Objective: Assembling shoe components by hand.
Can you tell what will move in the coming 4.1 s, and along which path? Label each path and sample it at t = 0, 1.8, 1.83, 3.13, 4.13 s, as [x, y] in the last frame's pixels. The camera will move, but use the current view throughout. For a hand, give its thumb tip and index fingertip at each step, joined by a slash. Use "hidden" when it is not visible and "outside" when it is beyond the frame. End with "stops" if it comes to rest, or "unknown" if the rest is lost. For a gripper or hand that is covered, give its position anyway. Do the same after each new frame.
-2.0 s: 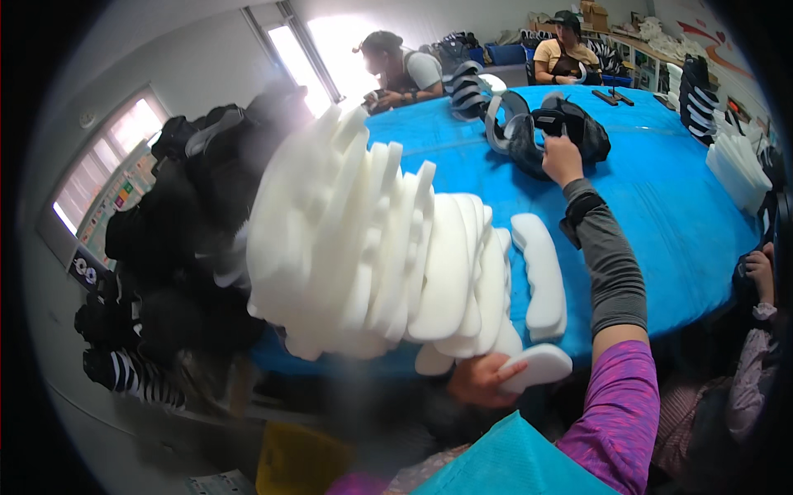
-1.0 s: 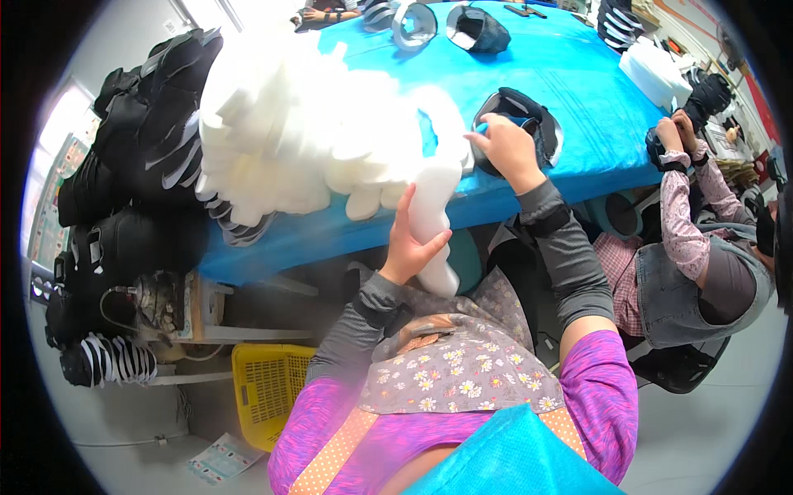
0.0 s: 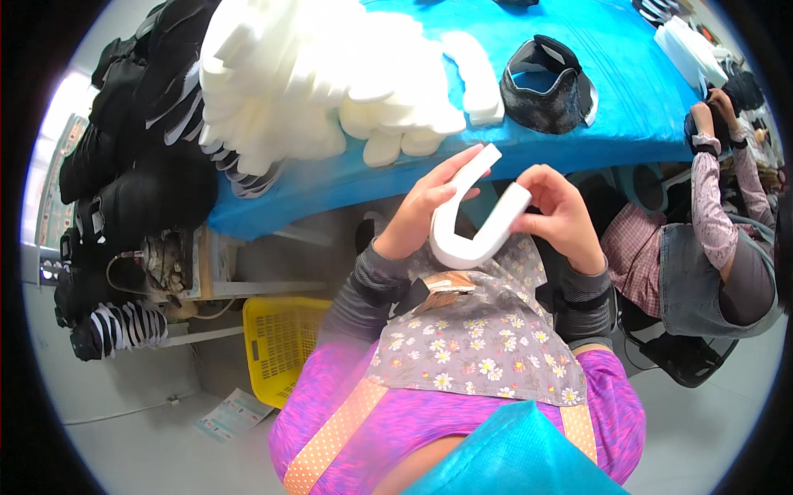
white foam collar pad: [466, 247] [490, 180] [493, 176] [513, 84] [565, 127]
black shoe upper: [546, 87] [546, 87] [546, 87] [548, 141] [561, 139]
left hand: [455, 183]/[480, 150] [444, 172]/[462, 146] [459, 179]/[465, 147] [506, 96]/[506, 88] [531, 132]/[523, 95]
right hand: [513, 225]/[516, 190] [518, 181]/[522, 153] [520, 179]/[525, 152] [556, 88]/[555, 66] [590, 146]/[602, 127]

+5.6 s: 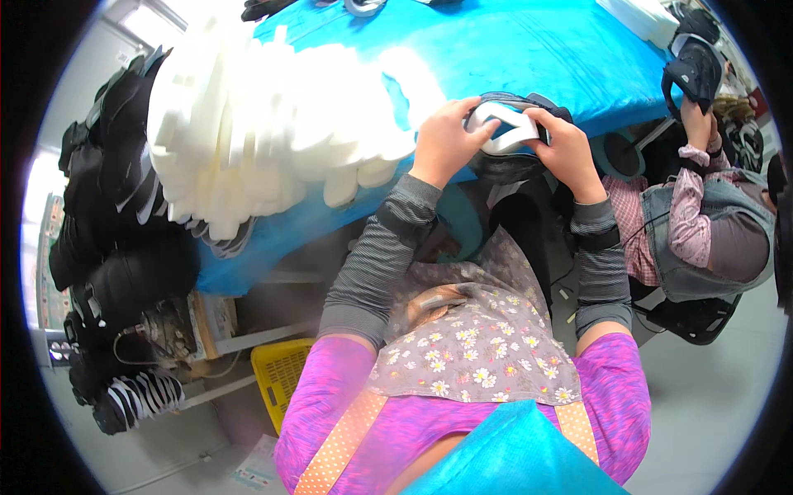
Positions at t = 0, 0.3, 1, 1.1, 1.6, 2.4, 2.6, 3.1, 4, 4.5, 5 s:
white foam collar pad: [501, 129] [501, 127] [499, 123] [502, 123] [506, 130] [503, 126] [504, 121] [496, 116] [492, 107] [492, 104] [497, 109]
black shoe upper: [514, 142] [516, 146] [519, 149] [522, 151] [519, 151] [515, 153] [524, 156] [510, 151] [520, 150] [526, 151] [513, 152]
left hand: [497, 124]/[480, 103] [478, 110]/[471, 100] [489, 108]/[487, 92] [493, 105]/[494, 82] [509, 121]/[518, 99] [511, 109]/[514, 79] [489, 151]/[499, 124] [474, 144]/[481, 130] [508, 144]/[504, 101] [508, 140]/[505, 123] [504, 155]/[495, 126]
right hand: [528, 135]/[527, 111] [525, 133]/[524, 109] [516, 126]/[523, 110] [517, 126]/[526, 112] [524, 131]/[534, 120] [524, 126]/[532, 117] [525, 126]/[533, 117] [520, 133]/[525, 116] [521, 133]/[510, 117] [523, 148]/[513, 128] [540, 125]/[535, 113]

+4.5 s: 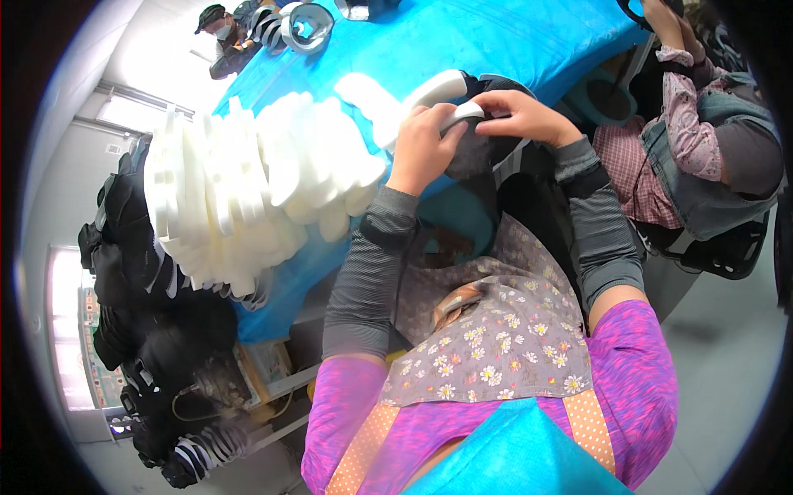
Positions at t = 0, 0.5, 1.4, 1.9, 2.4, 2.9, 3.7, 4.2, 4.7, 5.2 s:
white foam collar pad: [436, 97] [443, 99] [359, 216] hidden hidden hidden hidden [399, 266] [526, 326] [571, 292]
black shoe upper: [481, 130] [473, 134] [452, 216] [423, 133] [395, 212] [397, 220] [411, 228] [402, 210] [540, 256] [514, 231]
left hand: [464, 125]/[455, 110] [468, 142]/[448, 117] [407, 246]/[398, 247] [458, 239]/[401, 201] [332, 240]/[312, 239] [270, 273]/[264, 268] [308, 240]/[311, 234] [272, 313]/[301, 308] [436, 323]/[408, 240] [385, 255]/[373, 215]
right hand: [483, 128]/[468, 112] [488, 98]/[481, 88] [514, 136]/[488, 143] [512, 203]/[505, 175] [470, 202]/[488, 180] [559, 165]/[551, 141] [544, 252]/[552, 213] [629, 160]/[617, 120] [599, 114]/[577, 115] [548, 130]/[530, 142]

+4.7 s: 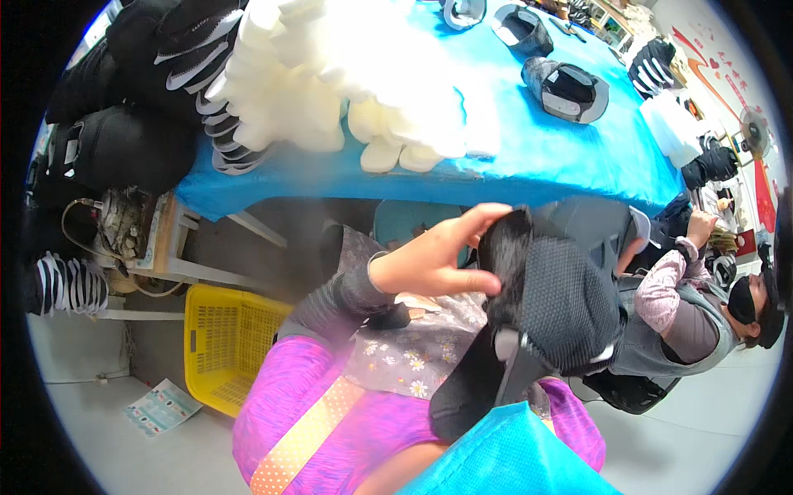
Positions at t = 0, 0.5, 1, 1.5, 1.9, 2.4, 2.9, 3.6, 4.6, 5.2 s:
white foam collar pad: [507, 343] [555, 335] [493, 223] [501, 179] [503, 192] [527, 153] [525, 150] [509, 143] [486, 153] hidden
black shoe upper: [551, 297] [541, 270] [530, 219] [543, 206] [537, 215] [553, 176] [542, 175] [526, 178] [498, 173] [518, 180]
left hand: [495, 292]/[512, 218] [482, 214]/[496, 180] [432, 179]/[438, 171] [466, 224]/[475, 206] [460, 233]/[457, 245] [461, 229]/[460, 229] [505, 213]/[511, 210] [489, 212]/[497, 207] [482, 176]/[476, 202] [506, 169]/[511, 153]
right hand: [626, 242]/[612, 233] [587, 227]/[570, 225] [622, 225]/[607, 219] [641, 234]/[624, 213] [631, 237]/[616, 223] [631, 227]/[611, 208] [619, 235]/[599, 213] [622, 229]/[604, 212] [521, 253]/[549, 219] [520, 207]/[520, 204]

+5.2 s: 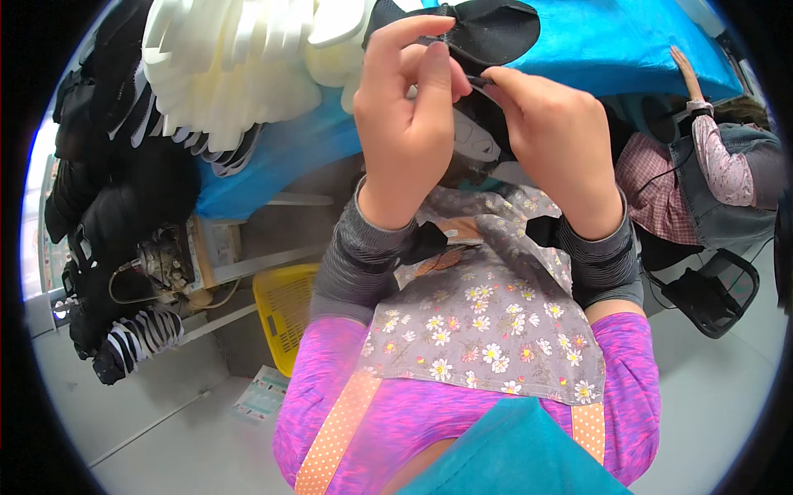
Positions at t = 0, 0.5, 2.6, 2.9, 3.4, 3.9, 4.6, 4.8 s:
white foam collar pad: hidden hidden [506, 149] [439, 116] [442, 154] [442, 179] [450, 179] [432, 170]
black shoe upper: [477, 62] [477, 86] [478, 174] [482, 124] [484, 145] [497, 158] [487, 162] [474, 153]
left hand: [446, 55]/[443, 33] [397, 55]/[378, 43] [455, 128]/[407, 101] [457, 166]/[414, 141] [450, 195]/[443, 191] [475, 236]/[477, 240] [461, 257]/[448, 239] [476, 253]/[463, 238]
right hand: [501, 95]/[500, 90] [501, 67]/[500, 59] [601, 286]/[578, 218] [569, 111]/[556, 94] [576, 178]/[562, 155] [550, 233]/[549, 216] [527, 227]/[509, 210] [515, 224]/[492, 213]

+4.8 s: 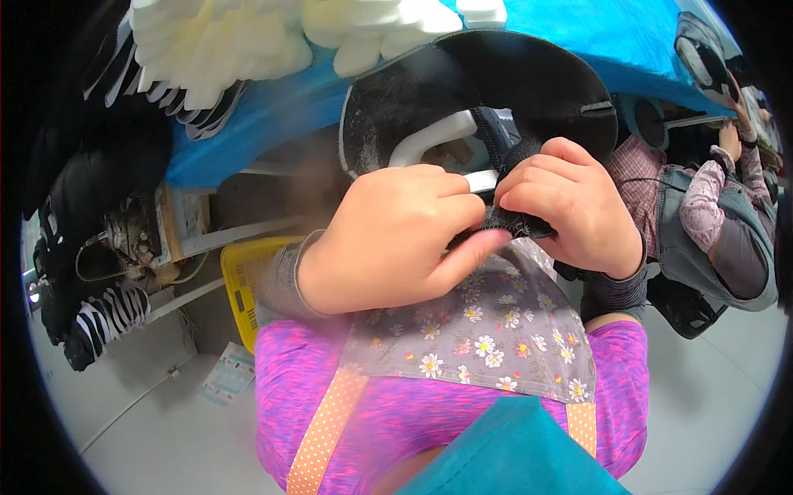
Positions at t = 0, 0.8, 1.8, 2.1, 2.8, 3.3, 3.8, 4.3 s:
white foam collar pad: [440, 142] [430, 136] [403, 153] [403, 157] [399, 148] [402, 142] [442, 141] [464, 107]
black shoe upper: [489, 130] [476, 130] [460, 141] [457, 141] [451, 139] [447, 135] [481, 124] [557, 105]
left hand: [481, 239]/[469, 222] [473, 237]/[468, 205] [457, 271]/[453, 240] [443, 253]/[452, 239] [470, 272]/[448, 244] [442, 250]/[459, 253] [431, 200]/[431, 137] [508, 189]/[533, 201]
right hand: [522, 211]/[504, 197] [515, 207]/[509, 190] [510, 233]/[501, 212] [489, 230]/[490, 218] [493, 213]/[493, 202] [484, 206]/[488, 203] [516, 186]/[509, 175] [534, 137]/[528, 114]

